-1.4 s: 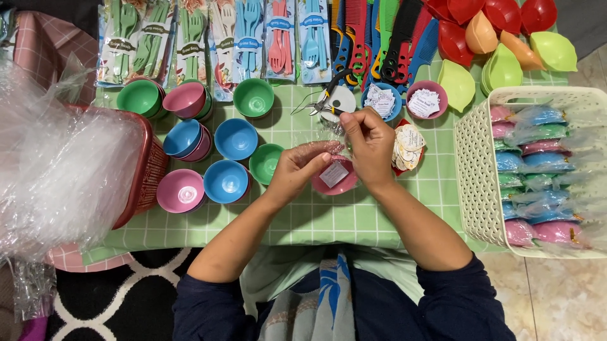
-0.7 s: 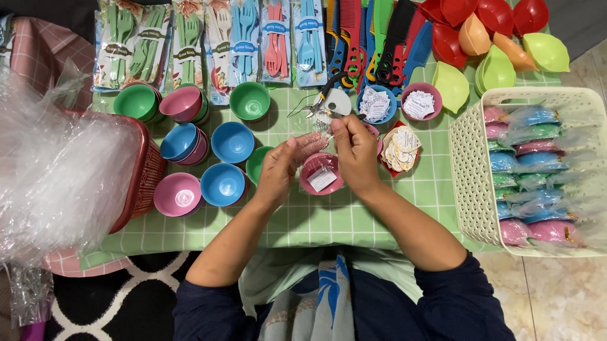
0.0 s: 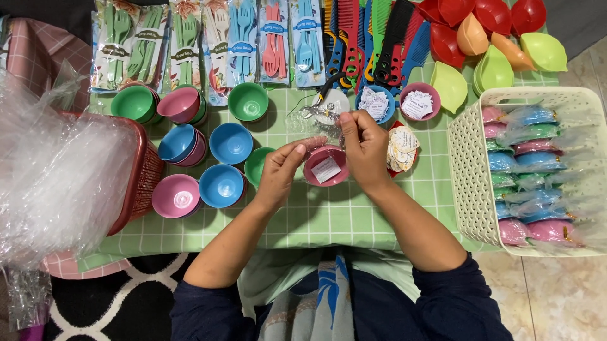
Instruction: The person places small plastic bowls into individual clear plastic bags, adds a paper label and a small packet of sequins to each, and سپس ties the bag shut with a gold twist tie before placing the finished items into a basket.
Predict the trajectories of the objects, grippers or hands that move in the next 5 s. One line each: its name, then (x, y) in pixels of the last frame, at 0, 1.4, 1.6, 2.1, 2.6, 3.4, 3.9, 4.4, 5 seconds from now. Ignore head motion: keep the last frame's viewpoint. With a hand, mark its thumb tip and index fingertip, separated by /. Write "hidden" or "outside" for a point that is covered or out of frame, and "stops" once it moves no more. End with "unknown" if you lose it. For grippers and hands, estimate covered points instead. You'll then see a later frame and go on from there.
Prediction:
pink bowl with paper label in clear plastic bag: (326, 166) (328, 196) (329, 203) (325, 204) (328, 200) (336, 197) (331, 159) (337, 161) (331, 164)
left hand: (304, 145)/(318, 136) (328, 164)/(334, 166) (335, 172)/(337, 172) (332, 170)/(334, 173) (334, 172)/(334, 177) (334, 170)/(335, 159) (321, 144)/(318, 144) (324, 130)/(320, 129) (322, 134)/(324, 131)
right hand: (345, 113)/(338, 127) (336, 159)/(327, 162) (333, 163)/(328, 169) (337, 165)/(331, 167) (347, 165)/(340, 163) (339, 155)/(337, 158) (339, 140)/(337, 115) (328, 126)/(332, 121) (327, 127)/(326, 126)

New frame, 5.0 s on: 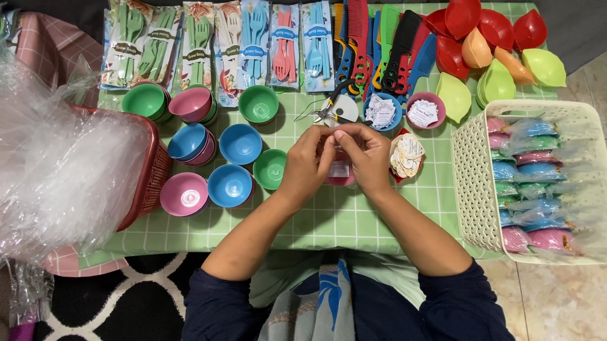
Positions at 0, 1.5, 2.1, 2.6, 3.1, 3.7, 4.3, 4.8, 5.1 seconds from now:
pink bowl with paper label in clear plastic bag: (340, 168) (339, 167) (335, 168) (331, 170) (329, 169) (333, 168) (335, 167) (325, 170) (325, 170)
left hand: (331, 138)/(333, 136) (339, 145)/(332, 140) (326, 138)/(325, 140) (322, 135)/(321, 138) (321, 132)/(319, 138) (328, 138)/(327, 140) (331, 142)/(328, 141) (318, 135)/(316, 141) (317, 131)/(320, 139)
right hand: (337, 132)/(336, 131) (342, 129)/(331, 126) (337, 133)/(330, 125) (328, 143)/(329, 136) (328, 140)/(328, 137) (336, 135)/(331, 135) (341, 130)/(334, 130) (325, 143)/(326, 138) (323, 143)/(323, 139)

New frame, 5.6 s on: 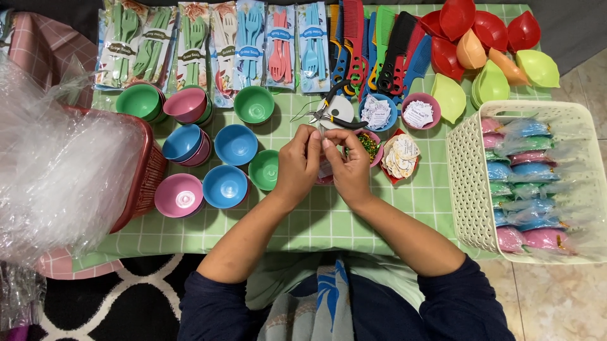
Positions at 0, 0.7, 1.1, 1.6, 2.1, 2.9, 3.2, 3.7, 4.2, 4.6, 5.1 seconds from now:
pink bowl with paper label in clear plastic bag: (324, 170) (328, 168) (322, 169) (318, 163) (322, 159) (329, 168) (338, 174) (336, 172) (327, 168) (318, 159) (319, 160)
left hand: (315, 133)/(320, 141) (327, 139)/(324, 143) (315, 134)/(318, 144) (304, 128)/(309, 138) (317, 133)/(320, 139) (331, 142)/(347, 138) (341, 155)/(349, 148) (339, 145)/(347, 144) (328, 137)/(333, 144) (315, 128)/(322, 137) (316, 128)/(322, 137)
right hand: (326, 139)/(324, 133) (331, 136)/(324, 130) (321, 140)/(322, 136) (324, 144)/(322, 140) (321, 146)/(326, 148) (333, 134)/(345, 141) (335, 136)/(348, 145) (338, 130)/(347, 143) (343, 122)/(346, 135) (358, 143)/(359, 142) (355, 156)/(358, 156)

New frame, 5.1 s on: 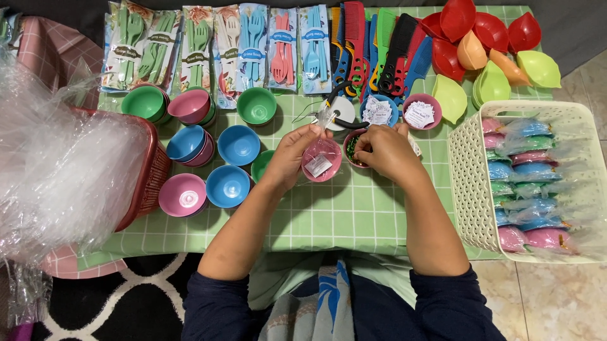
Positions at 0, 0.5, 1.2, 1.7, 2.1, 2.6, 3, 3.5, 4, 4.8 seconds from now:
pink bowl with paper label in clear plastic bag: (322, 159) (325, 162) (329, 168) (331, 162) (331, 161) (325, 160) (335, 168) (337, 160) (334, 163) (331, 168)
metallic green twist tie: hidden (360, 139) (360, 131) (352, 126) (350, 135) (350, 130) (331, 152) (331, 145) stops
left hand: (319, 128)/(325, 137) (322, 131)/(328, 140) (333, 140)/(337, 148) (336, 144)/(344, 154) (336, 144)/(342, 154) (328, 137)/(332, 144) (329, 140)/(335, 143) (331, 133)/(335, 137) (332, 146)/(336, 140) (330, 145)/(333, 140)
right hand: (358, 156)/(360, 156) (367, 142)/(361, 144) (368, 128)/(365, 128) (358, 123)/(355, 122) (350, 134)/(345, 138) (359, 130)/(358, 127) (337, 153)/(335, 148) (340, 139)/(339, 137) (338, 142)/(338, 140) (335, 145)/(329, 142)

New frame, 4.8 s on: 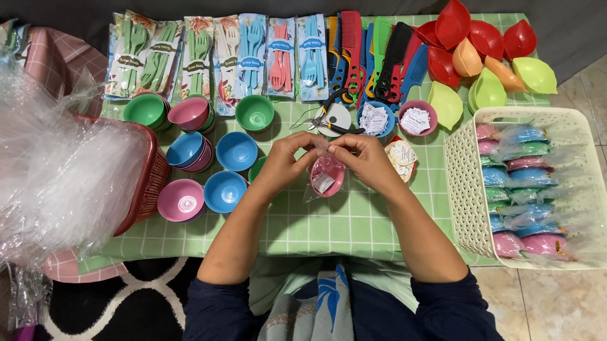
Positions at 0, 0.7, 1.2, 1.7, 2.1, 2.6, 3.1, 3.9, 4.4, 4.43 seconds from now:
pink bowl with paper label in clear plastic bag: (326, 174) (318, 174) (323, 167) (320, 173) (328, 187) (330, 176) (331, 177) (319, 158) stops
left hand: (325, 151)/(327, 146) (320, 147)/(313, 132) (332, 151)/(327, 135) (326, 155)/(327, 145) (339, 170)/(337, 159) (342, 162)/(337, 154) (338, 157)/(335, 152) (310, 133)/(313, 133) stops
right hand: (330, 152)/(324, 148) (325, 152)/(323, 152) (330, 144)/(330, 145) (336, 149)/(331, 139) (330, 155)/(326, 142) (334, 139)/(336, 135) (345, 129)/(344, 120) (312, 161)/(313, 136) (312, 155)/(311, 136) (312, 155)/(311, 136)

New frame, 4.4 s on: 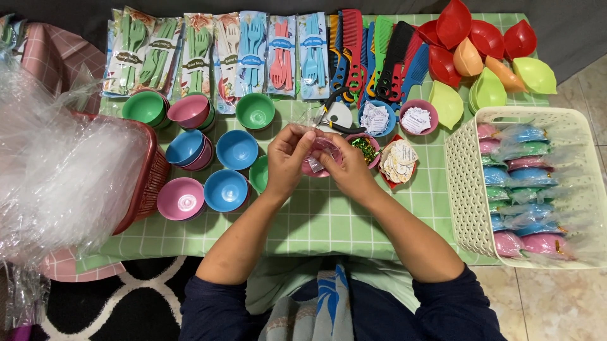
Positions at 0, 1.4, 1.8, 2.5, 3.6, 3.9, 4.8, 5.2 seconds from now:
pink bowl with paper label in clear plastic bag: (321, 157) (319, 170) (314, 162) (346, 174) (580, 107) (560, 118) (534, 125) (534, 125)
left hand: (312, 133)/(315, 134) (302, 143)/(309, 151) (297, 141)/(307, 149) (297, 165)/(323, 145) (293, 140)/(319, 145) (296, 141)/(322, 148) (327, 161)/(343, 169) (341, 218)/(340, 215)
right hand: (313, 153)/(312, 134) (356, 136)/(307, 150) (333, 140)/(320, 137) (356, 176)/(356, 166) outside (578, 100)/(583, 100) (575, 123)/outside (397, 163)/(399, 161)

